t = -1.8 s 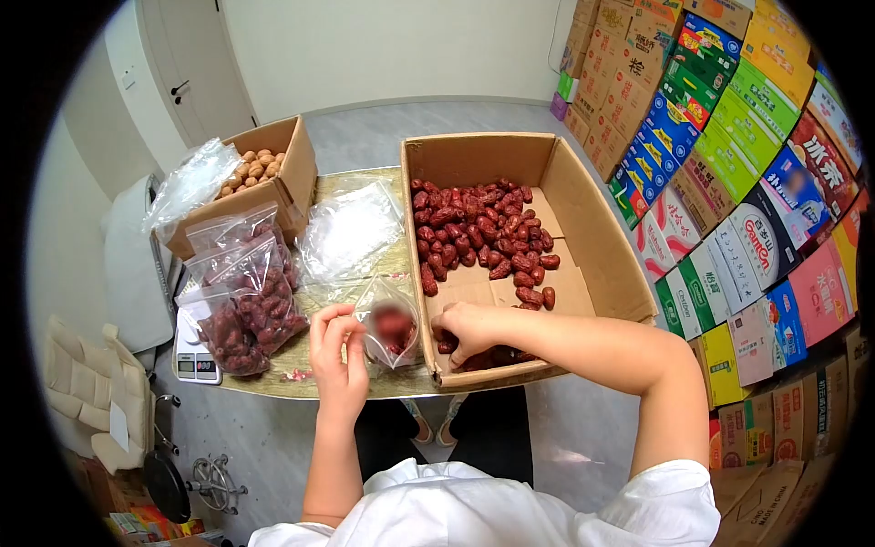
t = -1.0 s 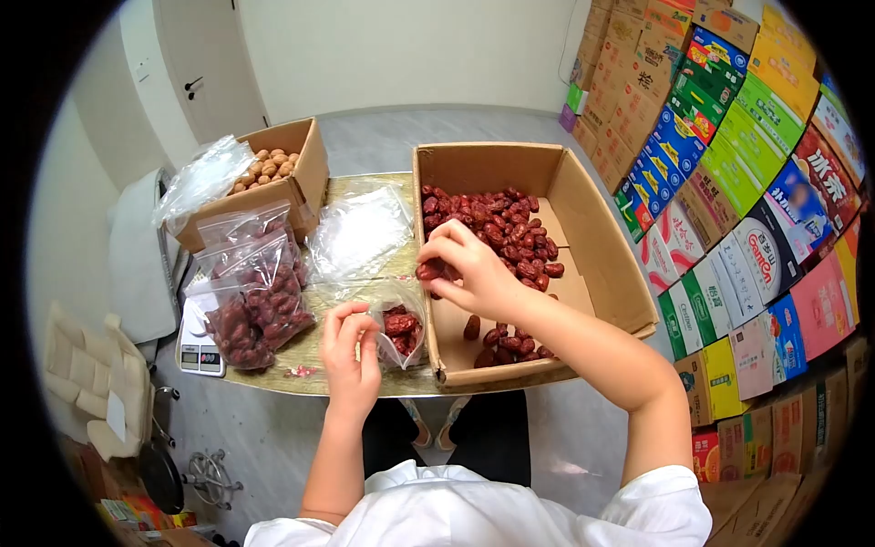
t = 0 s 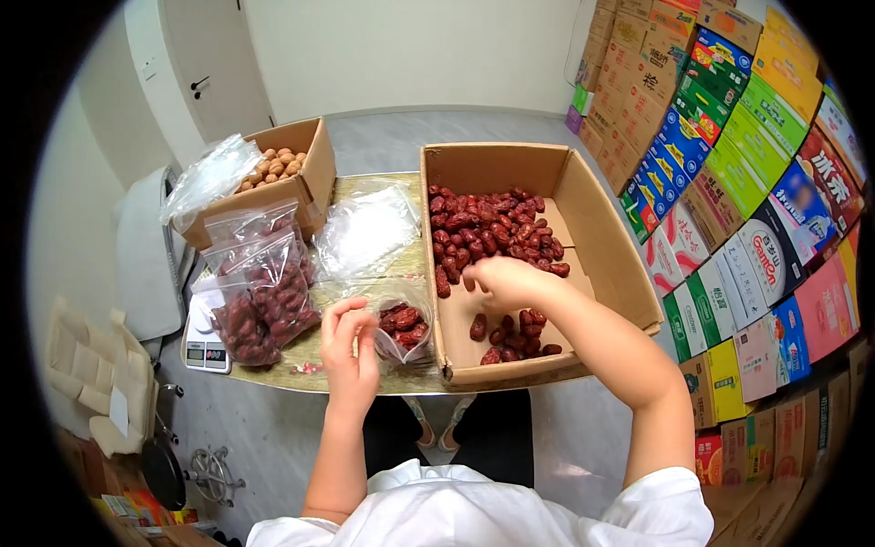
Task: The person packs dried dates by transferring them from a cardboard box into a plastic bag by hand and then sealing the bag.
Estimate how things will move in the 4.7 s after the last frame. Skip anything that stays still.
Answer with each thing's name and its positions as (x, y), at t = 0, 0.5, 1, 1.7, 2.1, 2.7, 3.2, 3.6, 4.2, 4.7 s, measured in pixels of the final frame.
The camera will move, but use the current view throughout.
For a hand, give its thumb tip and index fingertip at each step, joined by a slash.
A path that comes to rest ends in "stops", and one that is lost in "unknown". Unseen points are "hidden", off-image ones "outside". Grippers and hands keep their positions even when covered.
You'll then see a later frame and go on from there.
handful of red dates: hidden (475, 330) (473, 328) (441, 263) (436, 260) hidden hidden hidden hidden hidden
handful of red dates: hidden hidden hidden hidden hidden hidden (505, 323) (494, 323) (410, 290) hidden
left hand: (367, 330)/(372, 320) (367, 330)/(370, 324) (364, 330)/(370, 326) (371, 328)/(376, 323) (369, 328)/(372, 325) (347, 314)/(351, 309) (382, 333)/(386, 328) (372, 328)/(375, 324) (365, 327)/(369, 320) (384, 337)/(376, 323)
right hand: (484, 307)/(472, 288) (507, 339)/(465, 321) (489, 331)/(464, 323) (430, 287)/(425, 261) (423, 292)/(414, 267) (538, 333)/(519, 310) (527, 335)/(504, 320) (512, 335)/(497, 326) (418, 297)/(415, 276) (400, 285)/(389, 275)

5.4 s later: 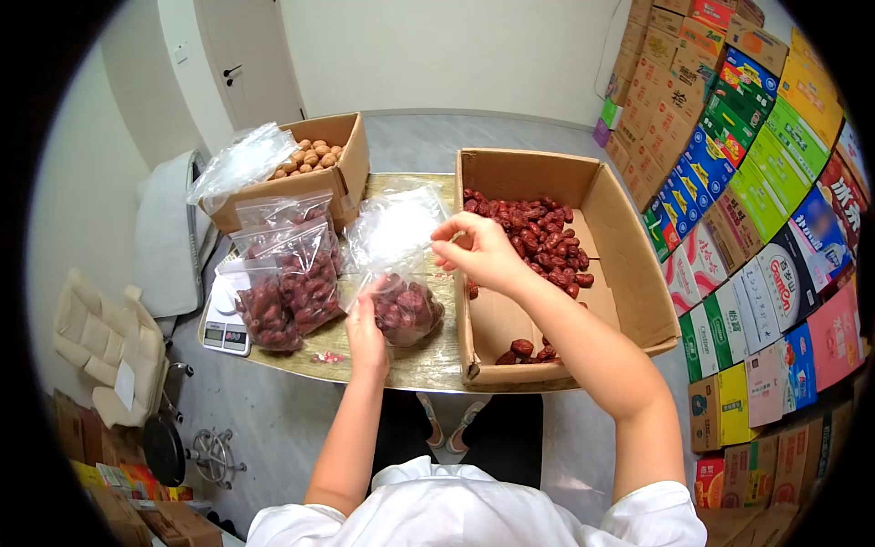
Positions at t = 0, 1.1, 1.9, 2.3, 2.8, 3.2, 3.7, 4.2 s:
clear zip bag of dates: (406, 304) (415, 314) (414, 320) (419, 322) (418, 322) (415, 317) (411, 322) (408, 323)
handful of red dates: hidden hidden hidden hidden (559, 289) (558, 299) (432, 259) (399, 303)
left hand: (364, 292)/(384, 278) (385, 301)/(373, 273) (376, 322)/(377, 296) (382, 326)/(389, 313) (387, 329)/(393, 326) (382, 323)/(388, 320) (380, 323)/(383, 321) (374, 321)/(375, 317)
right hand: (435, 246)/(435, 241) (564, 327)/(558, 316) (552, 334)/(530, 298) (547, 275)/(546, 254) (558, 285)/(560, 272) (561, 306)/(559, 291) (433, 280)/(424, 261) (439, 301)/(423, 272)

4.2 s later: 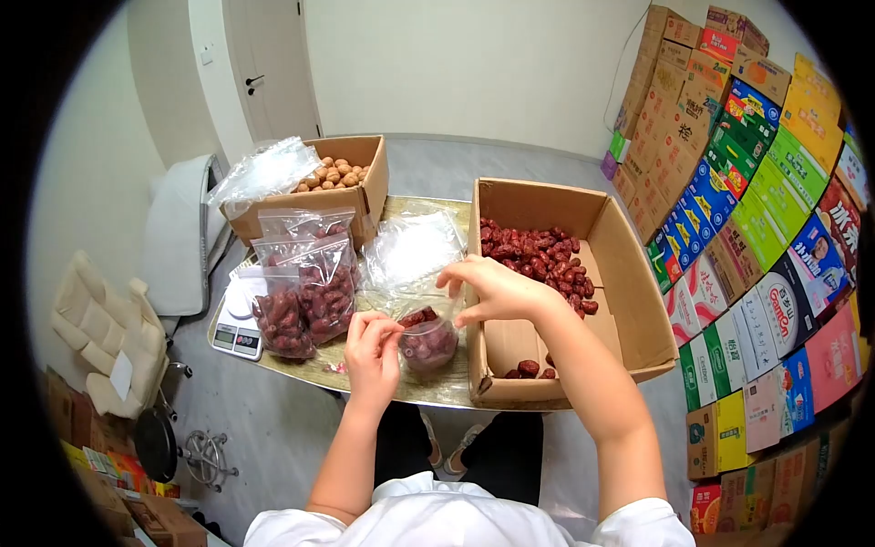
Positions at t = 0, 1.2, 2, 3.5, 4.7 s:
clear zip bag of dates: (427, 336) (383, 336) (382, 348) (393, 360) (384, 351)
left hand: (395, 333)/(396, 329) (332, 306)/(355, 307) (333, 317)/(351, 317) (384, 324)/(381, 326) (325, 337)/(319, 340)
right hand: (456, 318)/(443, 291) (408, 309)/(408, 294) (416, 317)/(415, 313) (400, 319)/(401, 323) (418, 312)/(419, 318)

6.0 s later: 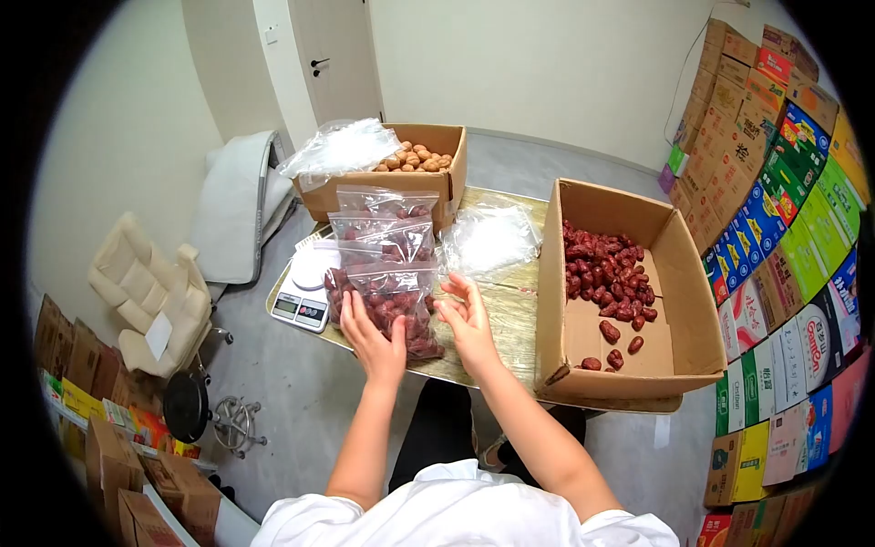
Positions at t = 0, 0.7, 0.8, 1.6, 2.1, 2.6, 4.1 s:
empty clear zip bag: hidden hidden hidden (493, 241) (491, 243) (536, 262) (555, 299)
left hand: (407, 318)/(362, 292) (451, 328)/(424, 301) (476, 320)/(459, 294) (499, 270)/(486, 258) (483, 261)/(481, 260) (527, 309)/(531, 308) (568, 326)/(593, 320)
right hand: (440, 302)/(451, 274) (611, 238)/(611, 236) (618, 242)/(619, 242) (613, 254)/(616, 253) (617, 251)/(619, 252) (623, 243)/(600, 216) (586, 284)/(588, 266)

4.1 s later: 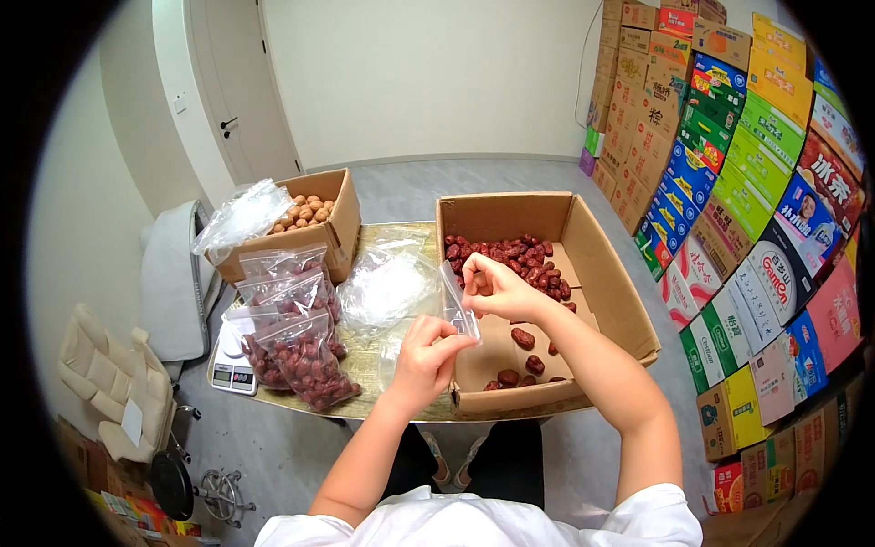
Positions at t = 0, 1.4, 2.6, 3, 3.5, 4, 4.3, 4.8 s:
empty clear zip bag: (431, 325) (408, 329) (384, 359) (388, 362) (395, 354) (419, 349) (412, 348) (392, 338)
left hand: (450, 350)/(470, 340) (389, 339)/(391, 333) (359, 355)/(358, 352) (363, 358)/(361, 355) (371, 353)/(369, 349) (389, 353)/(391, 350) (387, 351)/(386, 349) (367, 334)/(367, 332)
right hand: (465, 303)/(464, 284) (442, 304)/(413, 300) (433, 302)/(439, 300) (439, 318)/(443, 318) (466, 269)/(469, 258) (495, 319)/(480, 305) (484, 331)/(474, 305) (484, 334)/(479, 310)

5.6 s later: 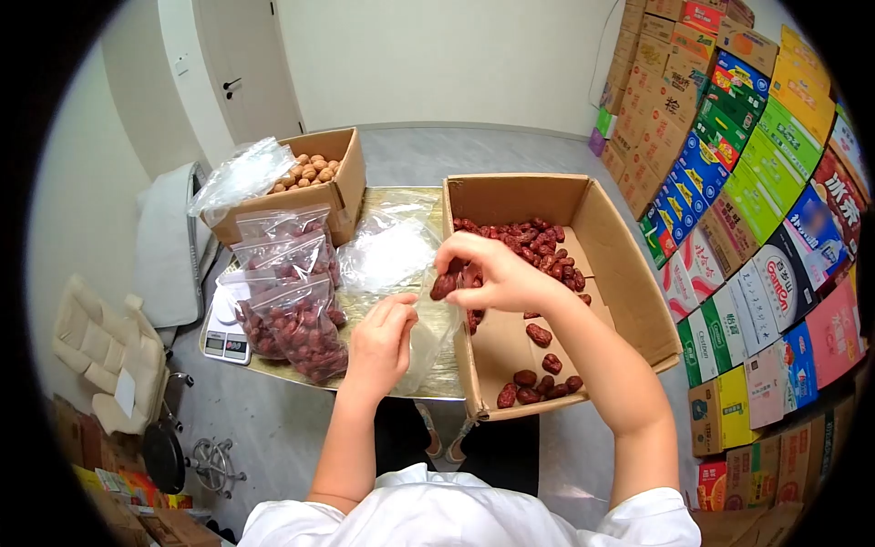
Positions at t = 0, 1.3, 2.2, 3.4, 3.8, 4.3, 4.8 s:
empty clear zip bag: (425, 342) (408, 330) (431, 331) (435, 339) (437, 343) (434, 347) (420, 346)
handful of red dates: (453, 280) (477, 245) hidden hidden hidden hidden hidden
handful of red dates: hidden hidden (472, 307) (439, 276) (437, 293) (437, 301) (438, 301)
left hand: (403, 323)/(411, 318) (367, 319)/(376, 307) (402, 327)/(408, 320) (410, 326)/(414, 321) (411, 324)/(414, 318) (410, 316)/(415, 310) (404, 309)/(418, 295)
right hand: (455, 296)/(447, 274) (467, 256)/(459, 245) (467, 328)/(469, 301) (447, 291)/(449, 268) (442, 305)/(444, 285) (441, 314)/(448, 295) (441, 320)/(441, 301)

